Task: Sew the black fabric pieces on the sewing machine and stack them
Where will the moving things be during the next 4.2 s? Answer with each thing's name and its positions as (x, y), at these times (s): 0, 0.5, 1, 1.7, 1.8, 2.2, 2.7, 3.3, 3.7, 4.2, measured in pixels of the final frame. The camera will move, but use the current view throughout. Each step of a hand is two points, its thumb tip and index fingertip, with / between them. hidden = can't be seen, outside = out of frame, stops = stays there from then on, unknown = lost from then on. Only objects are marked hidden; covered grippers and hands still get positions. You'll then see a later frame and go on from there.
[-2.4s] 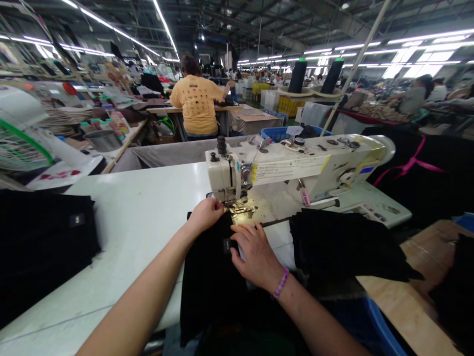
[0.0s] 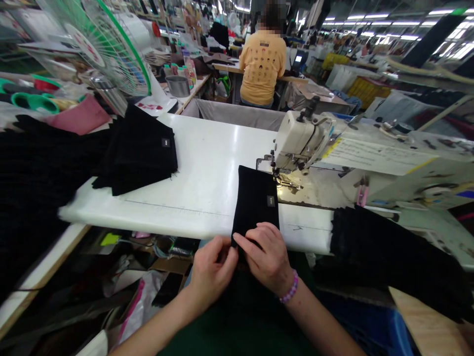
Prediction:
black fabric piece with label: (256, 205) (257, 204) (258, 210) (262, 207) (261, 205) (263, 199) (258, 190) (259, 173) (258, 164) (257, 155)
left hand: (232, 246)/(233, 254) (235, 243)/(235, 261) (235, 245)/(234, 265) (276, 241)/(279, 236) (279, 239)/(280, 239) (279, 228)/(283, 219) (275, 211)/(280, 199) (270, 202)/(274, 199) (270, 192)/(270, 191) (272, 178)/(271, 179)
right hand: (247, 243)/(233, 238) (248, 244)/(234, 236) (281, 239)/(281, 250) (284, 233)/(280, 247) (285, 233)/(281, 247) (287, 238)/(280, 237) (283, 231)/(276, 231) (278, 204)/(273, 204) (276, 191)/(272, 194) (274, 194)/(274, 192)

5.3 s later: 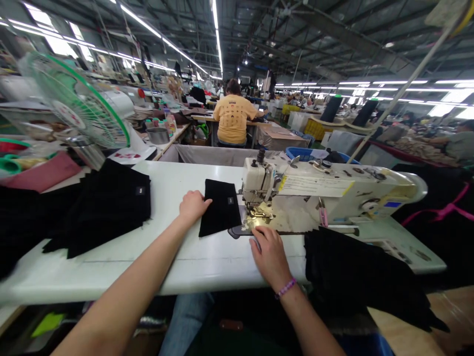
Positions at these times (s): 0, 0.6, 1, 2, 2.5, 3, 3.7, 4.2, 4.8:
black fabric piece with label: (221, 208) (119, 197) (121, 195) (125, 190) stops
black fabric piece with label: (363, 277) (363, 277) (364, 260) (289, 248) (268, 217) (270, 250) (267, 275) (268, 275) (243, 258)
left hand: (212, 198)/(205, 198) (131, 163)/(111, 163) unknown
right hand: (254, 239)/(250, 233) (253, 244)/(249, 238) (315, 251)/(311, 248) (343, 201)/(331, 213) (310, 208)/(297, 208) (290, 228)/(289, 227) (285, 246)/(287, 244) (285, 244)/(281, 244) (272, 256)/(264, 233)

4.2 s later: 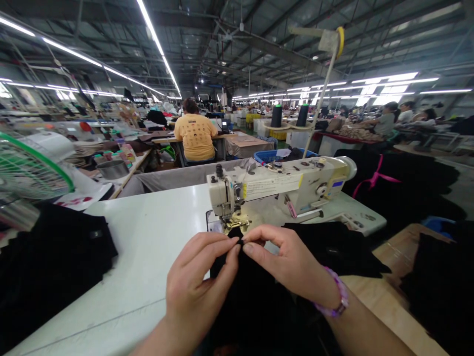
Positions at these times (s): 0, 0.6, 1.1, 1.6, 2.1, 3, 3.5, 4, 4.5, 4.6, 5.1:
black fabric piece with label: (243, 287) (212, 280) (208, 283) (209, 289) (217, 266) (235, 266) (202, 256) (216, 294) (220, 284) (220, 281) (221, 278)
left hand: (232, 247)/(239, 246) (193, 225)/(190, 226) (199, 221)/(197, 224) (184, 223)/(184, 224) (172, 229)/(171, 230) (234, 239)/(248, 236) (202, 208)/(203, 208) (221, 238)/(220, 241) (224, 229)/(218, 231) (224, 228)/(218, 231) (221, 226)/(221, 231)
right hand: (242, 253)/(240, 253) (231, 269)/(216, 250) (222, 274)/(212, 268) (247, 289)/(243, 284) (252, 230)/(251, 232) (240, 240)/(246, 240) (230, 281)/(240, 289) (234, 294)/(246, 313) (230, 254)/(225, 247) (230, 252)/(225, 246) (231, 250)/(226, 243)

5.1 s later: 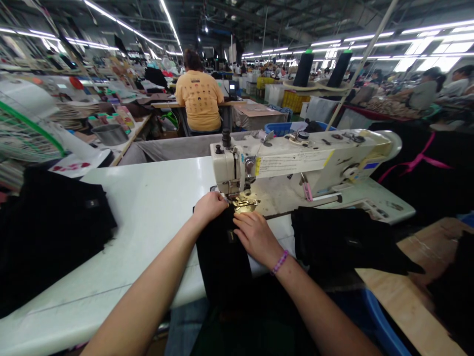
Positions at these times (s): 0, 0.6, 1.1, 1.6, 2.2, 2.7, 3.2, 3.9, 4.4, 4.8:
black fabric piece with label: (224, 255) (223, 253) (223, 244) (215, 245) (208, 250) (205, 250) (201, 249) (200, 252) (211, 253) (219, 253)
left hand: (225, 203)/(224, 208) (225, 202)/(224, 207) (221, 207)/(220, 201) (211, 304)/(203, 299) (200, 303)/(194, 300) (188, 301)/(193, 308) (186, 309)/(184, 323) (182, 317)/(191, 320) (189, 309)/(192, 340) unknown
right hand: (235, 230)/(230, 222) (235, 229)/(230, 221) (242, 228)/(232, 223) (217, 293)/(208, 292) (207, 295)/(196, 301) (204, 295)/(190, 300) (198, 298)/(187, 300) (200, 307)/(183, 308) (232, 279)/(213, 270) (246, 276)/(248, 286)

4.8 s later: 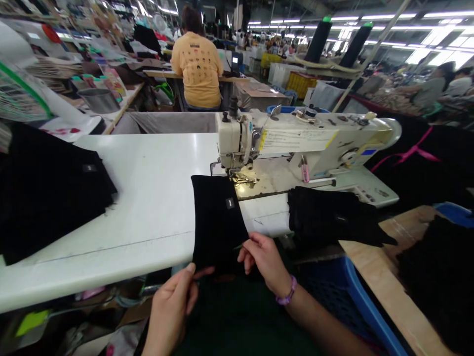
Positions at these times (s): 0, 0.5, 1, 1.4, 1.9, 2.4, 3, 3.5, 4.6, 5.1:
black fabric piece with label: (218, 221) (218, 218) (218, 214) (218, 209) (215, 203) (212, 190) (210, 172) (207, 162) (189, 191) outside
right hand: (242, 240)/(243, 249) (241, 233)/(244, 247) (246, 232)/(243, 247) (252, 238)/(247, 240) (246, 240)/(240, 241) (240, 216)/(234, 219) (233, 195)/(230, 197) (232, 196)/(231, 193) (281, 217)/(282, 205) unknown

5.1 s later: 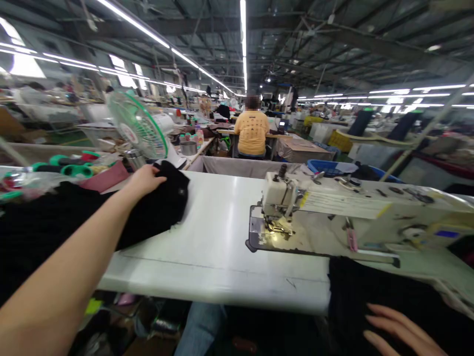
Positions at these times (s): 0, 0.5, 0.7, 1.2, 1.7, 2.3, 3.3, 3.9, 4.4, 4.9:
black fabric piece with label: (412, 299) (418, 290) (324, 276) (279, 268) (270, 259) (259, 247) (256, 247) (271, 267) (273, 267) (277, 277)
left hand: (174, 170)/(169, 176) (251, 239)/(261, 235) (284, 260)/(291, 253) (266, 239)/(271, 237) (255, 250)/(265, 226) unknown

